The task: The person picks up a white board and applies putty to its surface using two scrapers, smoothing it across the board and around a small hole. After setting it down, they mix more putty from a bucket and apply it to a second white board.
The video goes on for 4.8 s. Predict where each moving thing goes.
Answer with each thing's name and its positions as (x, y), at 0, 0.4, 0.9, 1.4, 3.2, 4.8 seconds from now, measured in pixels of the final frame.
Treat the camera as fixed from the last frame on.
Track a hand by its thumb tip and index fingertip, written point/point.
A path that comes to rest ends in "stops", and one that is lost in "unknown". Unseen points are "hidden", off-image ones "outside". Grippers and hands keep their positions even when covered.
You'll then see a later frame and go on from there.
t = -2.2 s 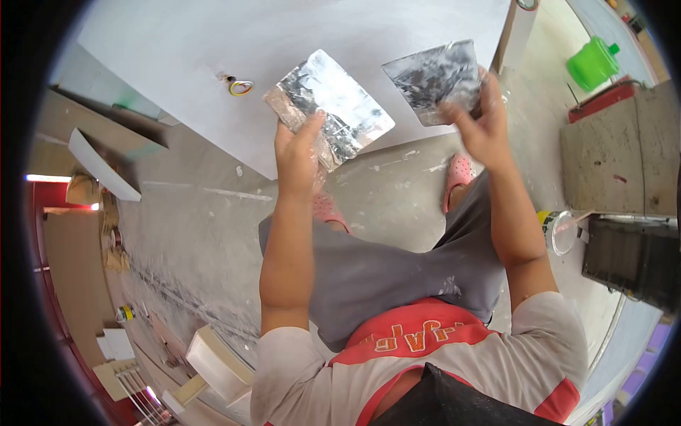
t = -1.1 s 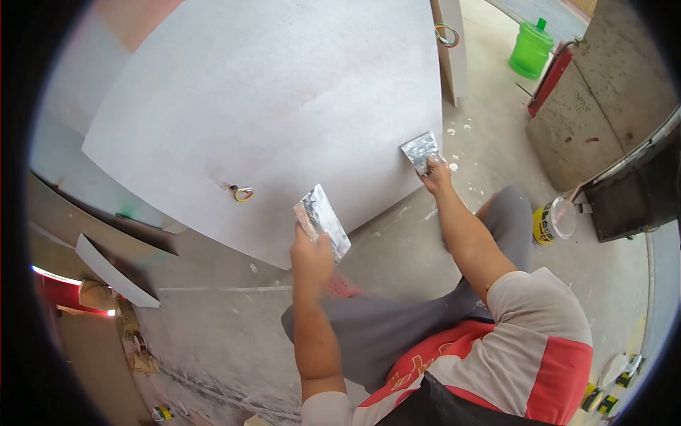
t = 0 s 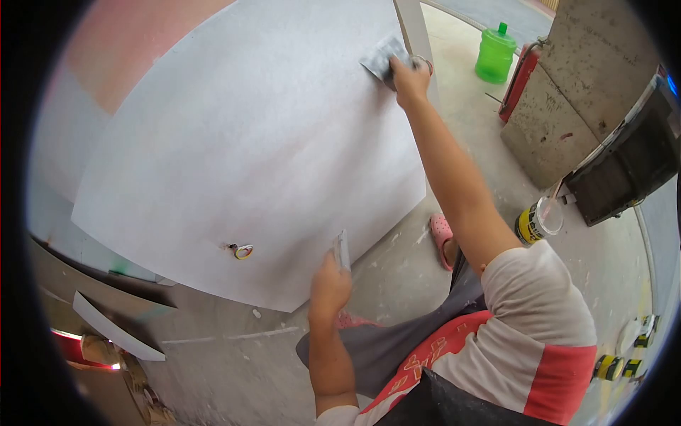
wide metal scraper with wooden grip: (342, 250) (352, 244) (357, 244) (356, 237) hidden hidden
dark metal scraper with black grip: (385, 61) (393, 39) outside (257, 6) hidden (384, 279)
left hand: (342, 268)/(333, 252) (352, 262)/(344, 245) (355, 261)/(349, 242) (353, 259)/(351, 242) unknown
right hand: (388, 57)/(402, 58) (396, 42)/(413, 42) outside outside unknown

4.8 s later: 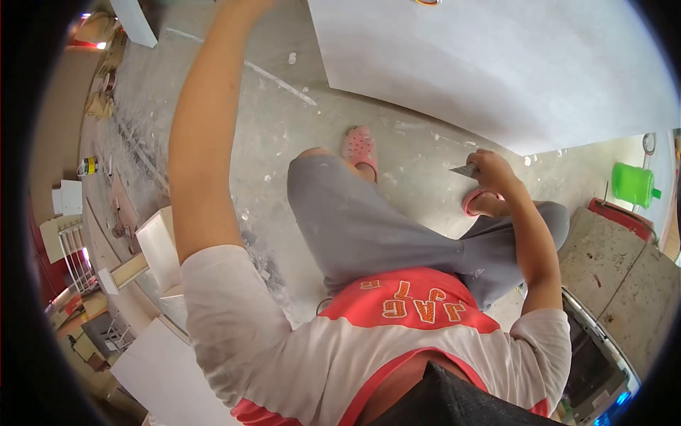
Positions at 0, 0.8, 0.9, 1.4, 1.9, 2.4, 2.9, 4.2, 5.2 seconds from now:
wide metal scraper with wooden grip: hidden (350, 75) (318, 61) (308, 74) (381, 41) (558, 134) hidden hidden (604, 147)
dark metal scraper with black grip: (465, 170) (477, 165) (480, 168) (491, 178) (491, 184) hidden hidden hidden hidden
left hand: outside (341, 86)/(340, 86) (308, 71)/(307, 71) (307, 91)/(299, 96) (377, 46)/(369, 50) (549, 137)/(546, 130) unknown
right hand: (478, 171)/(471, 165) (492, 169)/(489, 165) (493, 172)/(491, 169) (501, 185)/(500, 179) (502, 190)/(498, 186) (518, 208)/(517, 204) (544, 205)/(540, 202) (558, 204)/(553, 193) (563, 224)/(560, 222)

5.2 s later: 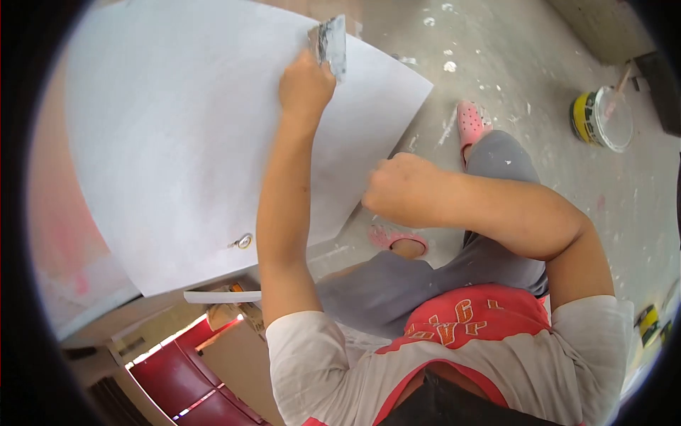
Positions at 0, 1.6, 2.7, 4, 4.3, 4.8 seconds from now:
wide metal scraper with wooden grip: (331, 47) (338, 218) hidden (304, 254) (324, 244) (326, 252)
dark metal scraper with black grip: hidden hidden (384, 117) (354, 168) (250, 113) (239, 47)
left hand: (324, 65)/(311, 67) (338, 239)/(330, 234) (351, 276)/(351, 271) (314, 274)/(308, 268) (325, 263)/(324, 256) (327, 271)/(327, 262)
right hand: (393, 205)/(394, 204) (367, 63)/(361, 64) (392, 125)/(386, 117) (358, 169)/(360, 160) (253, 113)/(256, 96) (240, 46)/(250, 37)

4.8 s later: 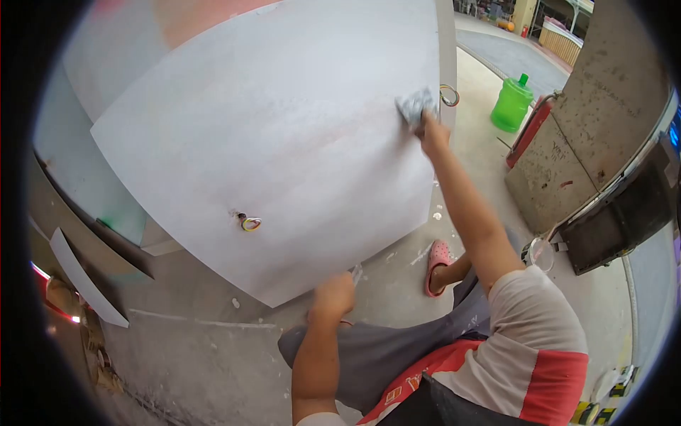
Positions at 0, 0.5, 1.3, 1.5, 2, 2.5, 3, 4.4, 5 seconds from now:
wide metal scraper with wooden grip: (356, 275) (341, 269) (335, 278) (348, 268) (358, 262) (354, 269) (337, 271) (367, 270) (372, 267)
dark metal scraper with black grip: (417, 109) (283, 50) (451, 30) (418, 79) (498, 233) (520, 314) (561, 260) (534, 274) (530, 290)
left hand: (346, 295)/(346, 288) (331, 284)/(332, 279) (329, 286)/(327, 278) (341, 271)/(341, 263) (359, 265)/(353, 255) (353, 270)/(351, 261) (337, 271)/(332, 263) (366, 274)/(362, 263) (369, 273)/(366, 261)
right hand: (424, 110)/(423, 111) (289, 46)/(309, 28) (448, 34)/(450, 14) (428, 99)/(417, 77) (480, 29)/(482, 15) (527, 309)/(529, 307) (566, 261)/(566, 264) (534, 256)/(538, 256) (529, 272)/(530, 274)

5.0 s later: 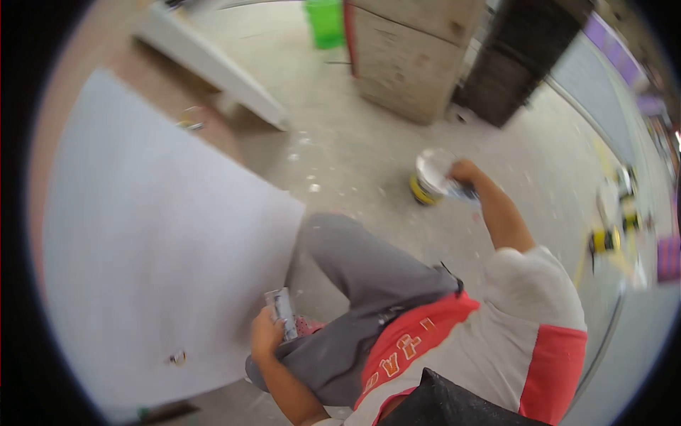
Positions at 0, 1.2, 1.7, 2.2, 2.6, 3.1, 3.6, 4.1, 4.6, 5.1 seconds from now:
wide metal scraper with wooden grip: (281, 313) (431, 166) (388, 163) (376, 157) (398, 155) (406, 155) (402, 154) (399, 153) stops
dark metal scraper with black grip: (461, 190) (481, 183) (471, 135) (466, 205) (475, 204) (466, 237) (469, 283) (468, 258) (460, 262) (469, 265)
left hand: (283, 320)/(273, 311) (418, 171)/(416, 171) (376, 167)/(374, 165) (376, 157)/(369, 151) (398, 155)/(391, 150) (406, 155)/(398, 150) (402, 154)/(394, 149) (399, 153)/(389, 150) stops
right hand: (447, 174)/(450, 174) (487, 176)/(483, 179) (463, 127)/(463, 129) (472, 205)/(478, 200) (481, 206)/(491, 201) (473, 237)/(477, 232) (475, 283)/(475, 279) (474, 260)/(476, 254) (464, 263)/(462, 254) (473, 264)/(473, 256)

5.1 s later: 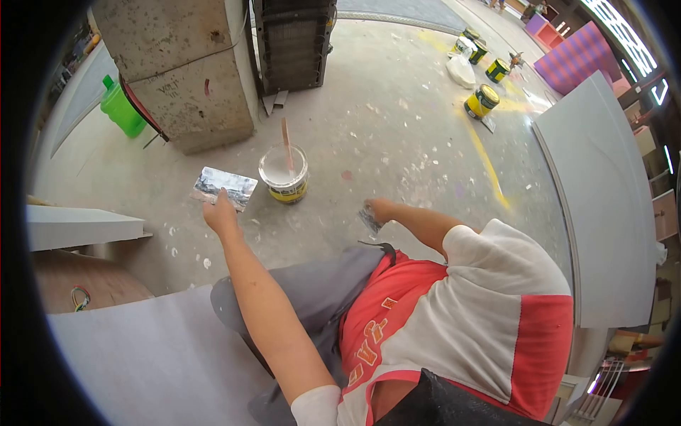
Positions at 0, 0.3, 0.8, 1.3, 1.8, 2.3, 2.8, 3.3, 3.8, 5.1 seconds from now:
wide metal scraper with wooden grip: (225, 189) (221, 192) (214, 202) (239, 167) (245, 163) (235, 172) (227, 180) (227, 182) (227, 184) (212, 205)
dark metal scraper with black grip: (370, 218) (357, 205) (286, 157) (355, 221) (380, 221) (378, 221) (379, 225) (379, 225) (381, 226) (284, 163)
left hand: (222, 189)/(217, 191) (220, 191)/(215, 193) (211, 204)/(207, 210) (239, 168)/(233, 168) (243, 165)/(235, 165) (235, 173)/(227, 173) (226, 182)/(220, 181) unknown
right hand: (372, 215)/(367, 209) (357, 203)/(361, 195) (293, 156)/(295, 147) (358, 218)/(352, 206) (382, 218)/(375, 207) (380, 218)/(373, 206) (381, 221)/(373, 210) (382, 222)/(373, 210) (385, 223)/(375, 212) (291, 158)/(288, 149)

